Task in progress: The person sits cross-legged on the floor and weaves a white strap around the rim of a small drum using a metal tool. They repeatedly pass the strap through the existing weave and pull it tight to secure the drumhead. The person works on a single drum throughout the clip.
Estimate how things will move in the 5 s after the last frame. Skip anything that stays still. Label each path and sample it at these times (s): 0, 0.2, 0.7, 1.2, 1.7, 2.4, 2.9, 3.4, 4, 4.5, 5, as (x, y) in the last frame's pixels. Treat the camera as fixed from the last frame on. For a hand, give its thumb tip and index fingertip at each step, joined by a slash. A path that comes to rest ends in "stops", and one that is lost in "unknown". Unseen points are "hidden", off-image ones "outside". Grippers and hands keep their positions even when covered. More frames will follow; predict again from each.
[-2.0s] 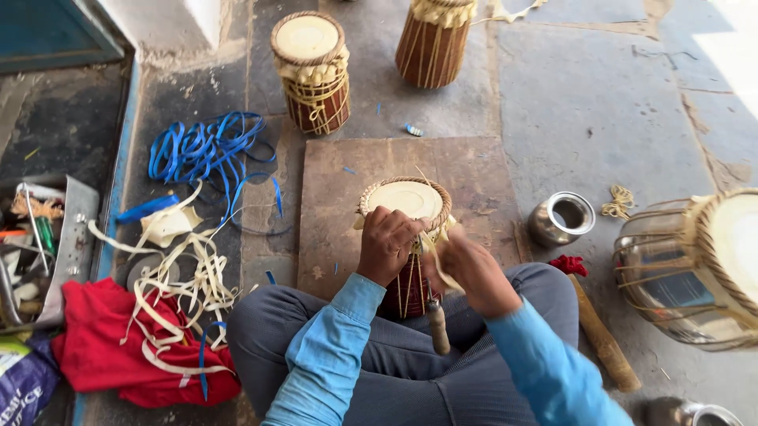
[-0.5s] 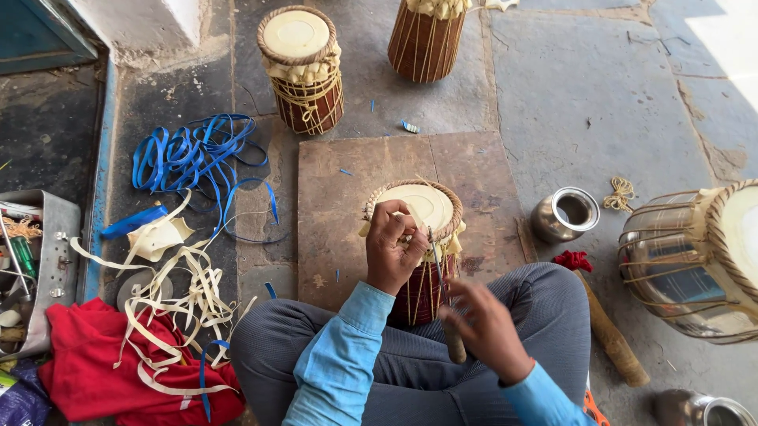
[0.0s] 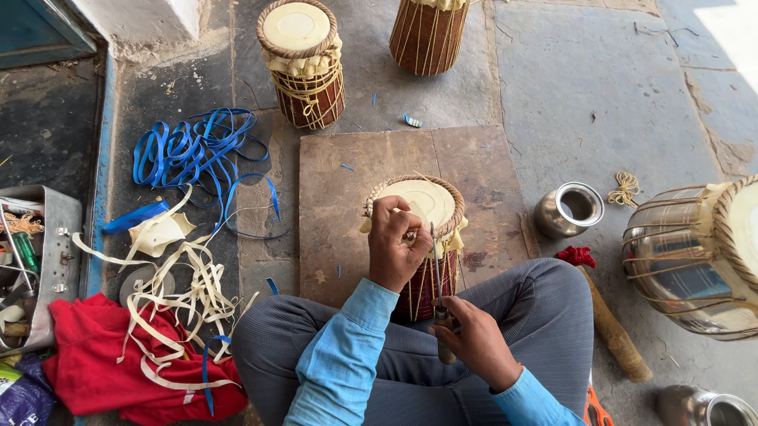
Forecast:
small drum with braided rim: (417, 231) (416, 231) (416, 230) (418, 232) (419, 236) (420, 230) (415, 214) (427, 224) (417, 247) (418, 238) (414, 236)
wooden-handled metal awl: (441, 310) (441, 313) (439, 311) (457, 335) (429, 367) (423, 360) (423, 360) (423, 360) (494, 342) (534, 323) (541, 314)
white weaving strap: (409, 220) (410, 221) (409, 227) (419, 231) (428, 240) (446, 284) (441, 257) (434, 275) (426, 301) stops
left hand: (424, 226)/(417, 226) (426, 227)/(419, 226) (423, 226)/(416, 228) (435, 229)/(426, 229) (434, 237)/(434, 231) (428, 242)/(421, 223) (430, 244)/(423, 224) (447, 244)/(437, 227) (423, 236)/(409, 238) (441, 257)/(420, 240) (456, 264)/(422, 238)
right hand: (430, 331)/(434, 302) (427, 335)/(436, 303) (425, 334)/(433, 308) (447, 348)/(448, 335) (445, 375)/(434, 364) (461, 324)/(466, 321) (456, 278)/(454, 287) (420, 312)/(430, 307) (500, 359)/(479, 330) (553, 363)/(541, 319) (575, 368)/(549, 320)

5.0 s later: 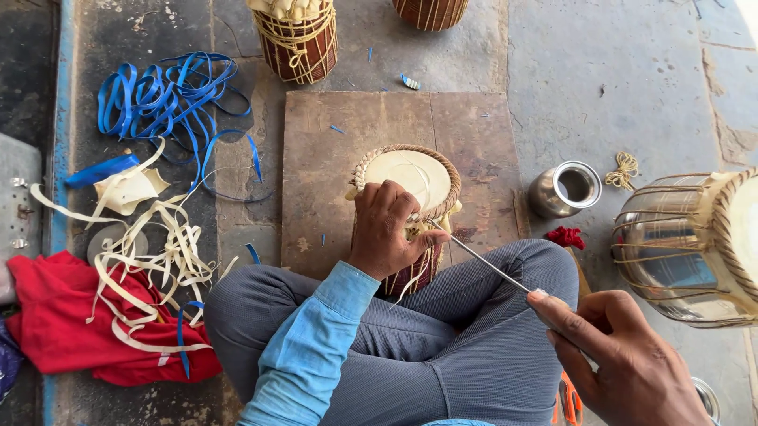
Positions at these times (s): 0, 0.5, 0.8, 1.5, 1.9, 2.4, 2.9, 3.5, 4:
small drum with braided rim: (407, 206) (402, 202) (400, 202) (406, 206) (406, 220) (424, 231) (417, 225) stops
wooden-handled metal awl: (531, 295) (524, 284) (512, 292) (450, 300) (449, 325) (452, 360) stops
white weaving strap: (417, 272) (417, 272) (417, 272) (417, 272) (417, 272) (460, 287) (439, 255) (430, 266) (427, 258)
left hand: (449, 238)/(415, 208) (454, 240)/(411, 212) (453, 237)/(406, 213) (437, 226)/(414, 216) (427, 222)/(418, 213) (444, 266)/(454, 265) (434, 252)/(424, 251) (431, 255)/(418, 255) (426, 248)/(416, 249)
right hand: (556, 347)/(538, 301) (549, 335)/(533, 287) (526, 332)/(521, 291) (463, 324)/(453, 291) (459, 332)/(436, 306) (471, 275)/(450, 284) (459, 270)/(445, 257) (454, 255)/(449, 228) (454, 253)/(443, 241)

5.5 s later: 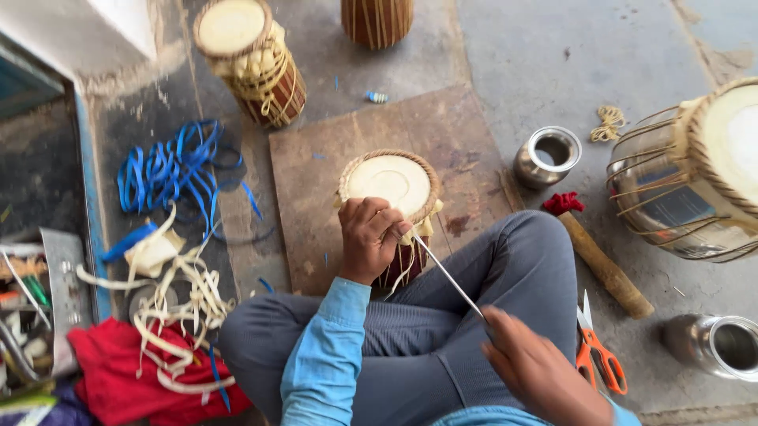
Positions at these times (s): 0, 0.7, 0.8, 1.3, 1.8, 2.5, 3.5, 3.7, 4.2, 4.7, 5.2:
small drum with braided rim: (391, 211) (394, 222) (392, 220) (387, 218) (387, 224) (387, 228) (380, 218) (380, 216) (382, 217) (375, 217) (387, 216)
wooden-handled metal awl: (483, 317) (421, 330) (409, 327) (409, 327) (407, 329) (614, 193) (419, 126) (381, 128) (346, 137) (352, 166) (384, 193)
white weaving strap: (405, 263) (426, 267) (425, 259) (424, 263) (426, 280) (414, 292) stops
left hand: (408, 223)/(399, 218) (416, 256)/(409, 239) (417, 255)/(412, 239) (411, 254)/(408, 244) (408, 262)/(405, 254) (384, 258)/(390, 246) (373, 236)/(376, 217) (375, 237)/(378, 218) (376, 235)/(379, 219) (371, 228)/(372, 212) (370, 232)/(370, 221)
right hand: (487, 355)/(483, 321) (441, 294)/(439, 283) (436, 262)/(441, 257) (440, 280)/(448, 280) (427, 322)/(412, 310) (650, 221)/(656, 208) (415, 117)/(411, 115) (389, 113)/(382, 114) (364, 89)/(351, 96) (333, 97)/(328, 112) (410, 106)/(405, 129)

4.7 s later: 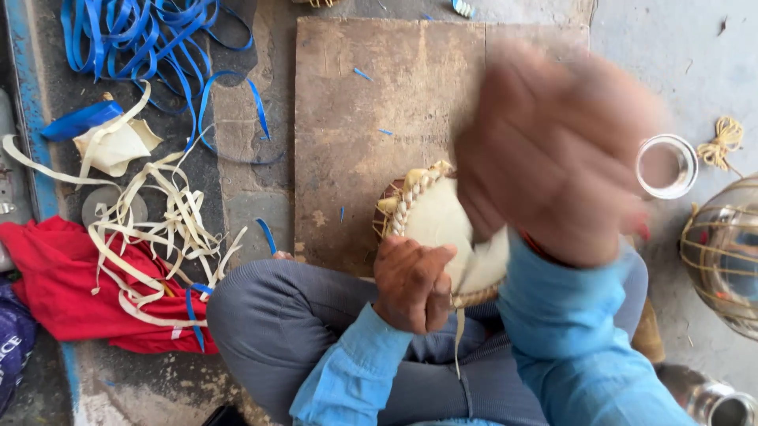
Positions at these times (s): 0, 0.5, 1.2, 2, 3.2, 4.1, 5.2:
small drum with braided rim: (438, 231) (458, 237) (451, 225) (451, 225) (451, 225) (475, 259) (475, 248)
wooden-handled metal awl: (480, 237) (515, 290) (466, 227) (466, 227) (466, 227) (718, 279) (489, 379)
white weaving strap: (458, 335) (458, 335) (440, 339) (430, 306) (440, 303) (461, 366) (473, 327)
left hand: (445, 273)/(450, 246) (446, 288)/(448, 269) (433, 321)/(433, 326) (429, 312)/(432, 305) (435, 293)/(417, 284) (457, 318)/(485, 325) (456, 307)/(457, 299)
right hand: (488, 87)/(467, 116) (644, 166)/(611, 206) (430, 363)/(423, 373) (461, 311)/(456, 312) (509, 304)/(504, 298) (612, 224)/(609, 107) (484, 306)/(492, 303)

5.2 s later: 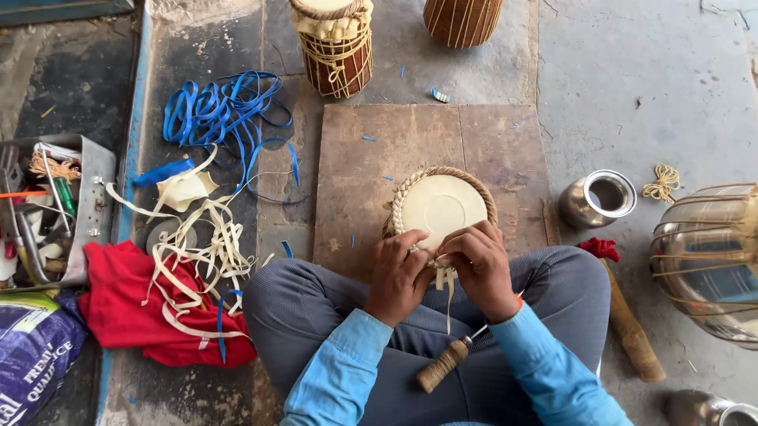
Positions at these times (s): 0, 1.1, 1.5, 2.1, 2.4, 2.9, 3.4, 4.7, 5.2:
wooden-handled metal awl: (467, 342) (467, 342) (467, 342) (698, 199) (637, 180) (574, 198) (489, 179) (451, 202) (439, 204)
white weaving strap: (447, 282) (465, 258) (449, 297) (449, 297) (449, 297) (449, 297) (449, 297) (449, 297) (442, 305)
left hand: (433, 268)/(431, 255) (443, 269)/(432, 262) (448, 269)/(435, 249) (451, 243)/(442, 244) (451, 239)/(442, 239) (450, 228)/(444, 222) (447, 220)/(441, 213) (443, 219)/(437, 213) (448, 289)/(444, 294)
right hand: (449, 253)/(454, 250) (440, 245)/(443, 244) (491, 281)/(489, 281) (733, 212)/(732, 211) (636, 173)/(652, 170) (643, 142)/(616, 153) (542, 110)/(515, 129) (474, 119)/(452, 127) (436, 318)/(432, 329)

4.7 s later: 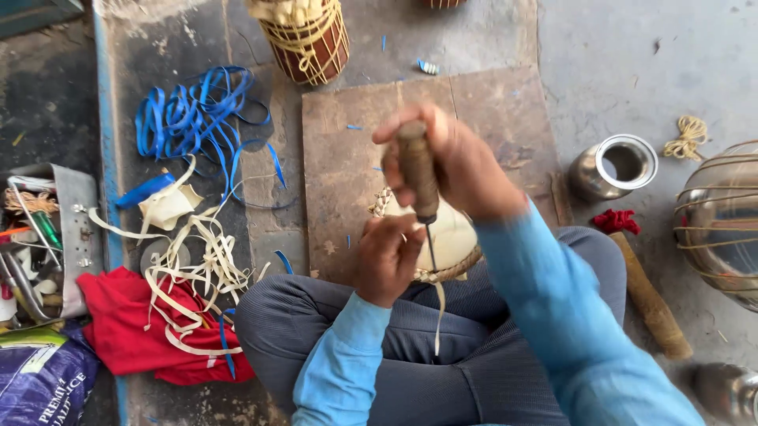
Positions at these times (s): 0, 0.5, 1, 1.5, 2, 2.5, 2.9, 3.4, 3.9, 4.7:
white weaving strap: (441, 310) (434, 314) (427, 290) (417, 292) (420, 288) (422, 289) (418, 289) (417, 290) (419, 291) (428, 290)
left hand: (422, 232)/(416, 224) (438, 297)/(435, 302) (428, 296)/(411, 300) (421, 289)/(407, 296) (422, 290)/(407, 295) (427, 292)/(411, 294) (421, 289)/(406, 293) (419, 291)/(406, 294) (420, 293)/(408, 296) (446, 294)/(426, 292)
right hand: (434, 131)/(413, 142) (430, 326)/(427, 337) (440, 307)/(445, 302) (446, 223)/(465, 183) (386, 147)/(390, 135) (385, 148)/(387, 135) (397, 142)/(397, 132) (396, 140)/(396, 130) stops

